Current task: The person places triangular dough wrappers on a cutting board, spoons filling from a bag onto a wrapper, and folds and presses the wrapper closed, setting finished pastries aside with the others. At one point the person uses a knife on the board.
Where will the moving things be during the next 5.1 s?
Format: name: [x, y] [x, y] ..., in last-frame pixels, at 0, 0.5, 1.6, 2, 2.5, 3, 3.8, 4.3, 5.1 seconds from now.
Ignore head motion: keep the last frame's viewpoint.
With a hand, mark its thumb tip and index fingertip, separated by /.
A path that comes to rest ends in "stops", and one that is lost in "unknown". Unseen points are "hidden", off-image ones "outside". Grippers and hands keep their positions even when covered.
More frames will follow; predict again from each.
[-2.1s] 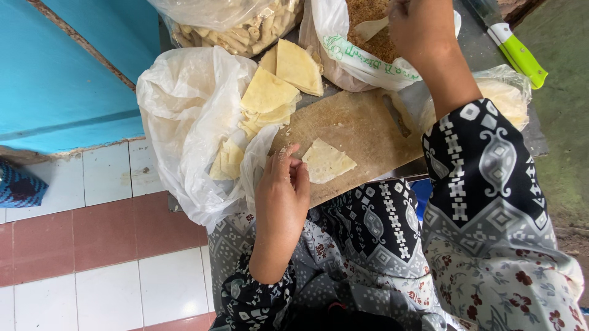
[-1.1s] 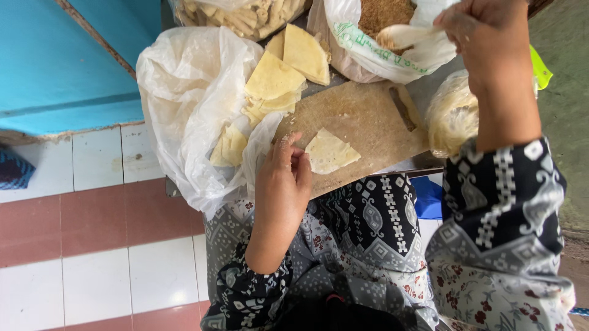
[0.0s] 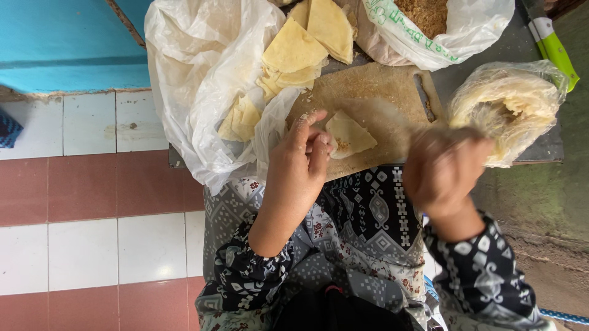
white plastic spoon: [388, 120] [426, 20] stops
triangular dough wrapper: [348, 135] [347, 137] [339, 135] [337, 136] [333, 128] stops
left hand: [324, 139]/[323, 113] [329, 144]/[326, 116] [332, 148]/[332, 126] [329, 151]/[330, 141] [333, 157]/[327, 141] [323, 149]/[323, 141] [328, 138]/[324, 132] [329, 148]/[322, 140] [327, 147]/[323, 138]

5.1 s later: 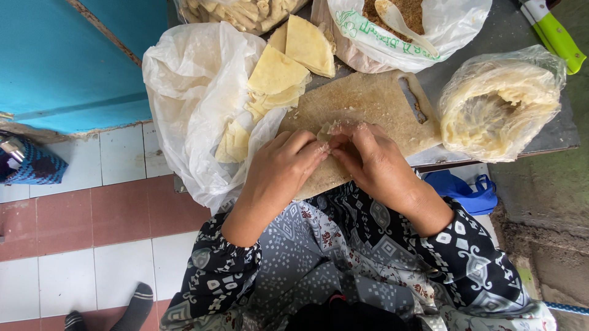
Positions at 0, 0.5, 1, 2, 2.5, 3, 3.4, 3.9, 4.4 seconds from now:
triangular dough wrapper: [327, 138] [329, 141] [328, 136] [328, 131] [331, 118] [321, 55] hidden hidden hidden
small stack of dough wrappers: [275, 72] [275, 72] [275, 72] [275, 72] [275, 72] [275, 72] [275, 72] [273, 80] [281, 89]
left hand: [323, 157]/[319, 149] [325, 141]/[318, 138] [323, 151]/[320, 138] [320, 145]/[323, 127] [320, 131]/[314, 95] [174, 108]/[161, 86] [173, 124]/[154, 112] [241, 113]/[236, 98] [288, 100]/[283, 88]
right hand: [335, 153]/[337, 128] [335, 153]/[340, 128] [337, 148]/[341, 124] [335, 141]/[337, 120] [341, 131]/[341, 79] [302, 49]/outside unknown

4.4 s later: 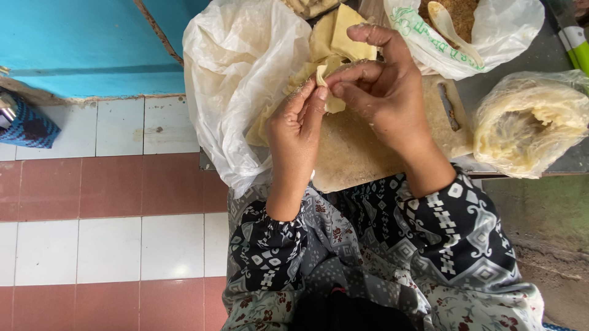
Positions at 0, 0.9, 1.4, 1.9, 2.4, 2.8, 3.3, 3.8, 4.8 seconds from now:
triangular dough wrapper: [331, 83] [366, 123] [372, 132] [369, 161] [353, 140] [399, 131] [367, 144] [357, 155] [365, 153]
small stack of dough wrappers: [318, 78] [293, 79] [293, 84] stops
left hand: [321, 92]/[316, 78] [279, 101]/[266, 65] [362, 137]/[355, 113] [366, 145]/[355, 142] [348, 124]/[344, 121] [383, 121]/[379, 118] [348, 134]/[343, 132] [342, 145]/[337, 139] [345, 149]/[338, 146]
right hand: [338, 90]/[357, 36] [387, 133]/[389, 109] [394, 147]/[405, 96] [383, 149]/[391, 100] [492, 137]/[486, 119] [481, 133]/[467, 121] [544, 136]/[524, 127] [381, 158]/[357, 128] [469, 43]/[494, 15]

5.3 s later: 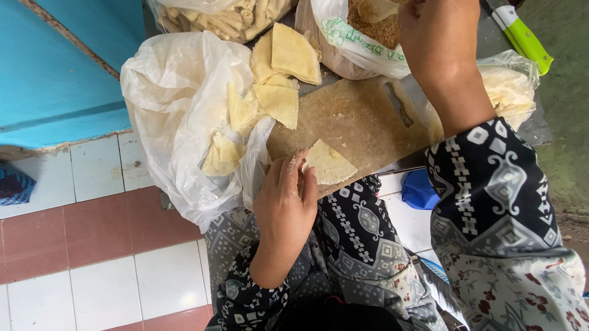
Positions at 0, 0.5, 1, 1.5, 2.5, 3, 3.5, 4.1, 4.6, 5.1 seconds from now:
white plastic spoon: [381, 9] [383, 43] [386, 76] [344, 168] hidden hidden hidden outside outside hidden
green-handled knife: [505, 17] [505, 17] [505, 17] [505, 17] [505, 17] [505, 17] [505, 17] [505, 17] [502, 17] [450, 105]
left hand: [310, 167]/[304, 152] [309, 168]/[303, 150] [303, 167]/[296, 150] [308, 171]/[300, 149] [320, 168]/[313, 150] [322, 169]/[317, 160] [320, 169]/[318, 160] [310, 168]/[309, 159] [311, 163]/[309, 156] [319, 163]/[317, 154]

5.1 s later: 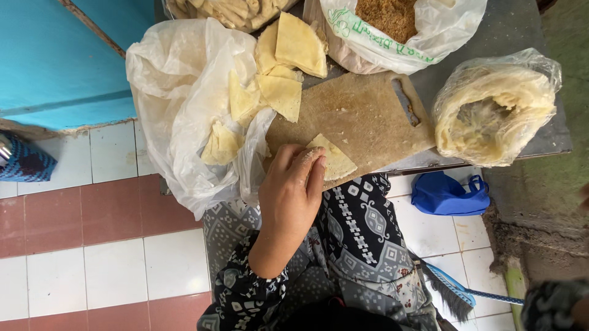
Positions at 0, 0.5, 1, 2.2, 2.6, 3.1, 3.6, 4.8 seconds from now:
triangular dough wrapper: [332, 158] [335, 163] [333, 162] [359, 175] [359, 175] [357, 173] [353, 174] [352, 177]
green-handled knife: [470, 98] [392, 210] [391, 208] [390, 218] [383, 223] [382, 220] [387, 217] [382, 211]
left hand: [320, 158]/[319, 149] [301, 140]/[305, 131] [303, 149]/[297, 138] [321, 142]/[317, 142] [320, 143]/[314, 145] [321, 142]/[317, 143] stops
right hand: [531, 206]/[568, 177] [419, 250]/[408, 217] [413, 247]/[401, 212] [400, 237]/[387, 202] [390, 238]/[374, 208] [390, 234]/[374, 204] [394, 227]/[376, 197] [388, 219]/[370, 191]

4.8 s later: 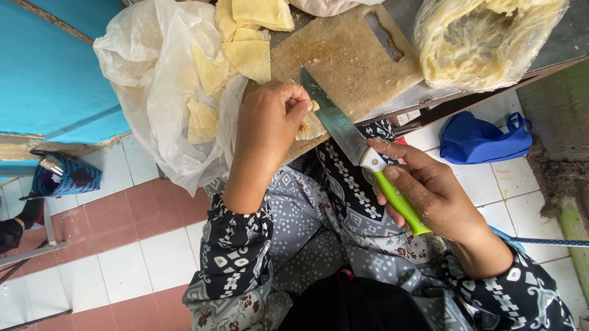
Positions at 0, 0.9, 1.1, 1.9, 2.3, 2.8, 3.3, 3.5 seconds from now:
green-handled knife: [371, 159] [363, 160] [364, 159] [386, 150] outside outside outside outside
left hand: [307, 103]/[305, 102] [311, 97]/[302, 102] [305, 94]/[298, 99] [258, 86]/[264, 85] [160, 141]/[151, 128] [392, 23]/[394, 6] [539, 72]/outside [313, 119]/[313, 102]
right hand: [389, 170]/[369, 144] [380, 170]/[362, 143] [380, 169]/[362, 142] [414, 160]/[392, 138] [563, 100]/outside outside outside [398, 121]/[395, 111]

